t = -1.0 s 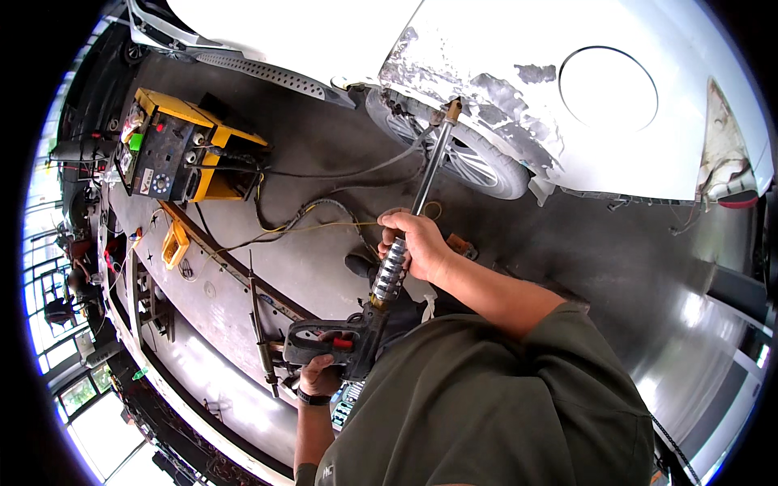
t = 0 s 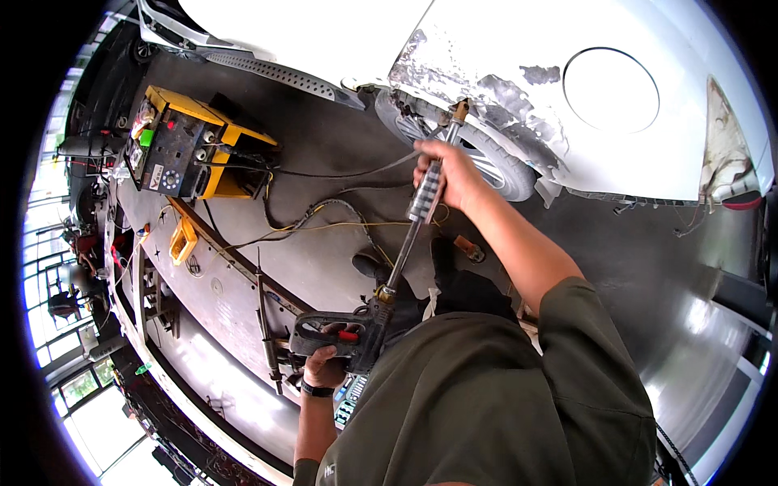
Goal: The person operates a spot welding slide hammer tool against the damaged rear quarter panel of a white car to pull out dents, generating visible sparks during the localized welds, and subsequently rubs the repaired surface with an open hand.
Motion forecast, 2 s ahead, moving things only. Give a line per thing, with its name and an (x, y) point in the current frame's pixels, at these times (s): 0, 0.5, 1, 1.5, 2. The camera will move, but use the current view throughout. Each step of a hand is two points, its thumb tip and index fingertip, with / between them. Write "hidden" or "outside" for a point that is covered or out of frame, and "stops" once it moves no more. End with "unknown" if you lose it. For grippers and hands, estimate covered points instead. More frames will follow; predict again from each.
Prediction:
right hand: (422, 146)/(420, 153) (383, 231)/(384, 234) (394, 204)/(390, 206) (389, 230)/(386, 235) (388, 213)/(386, 217)

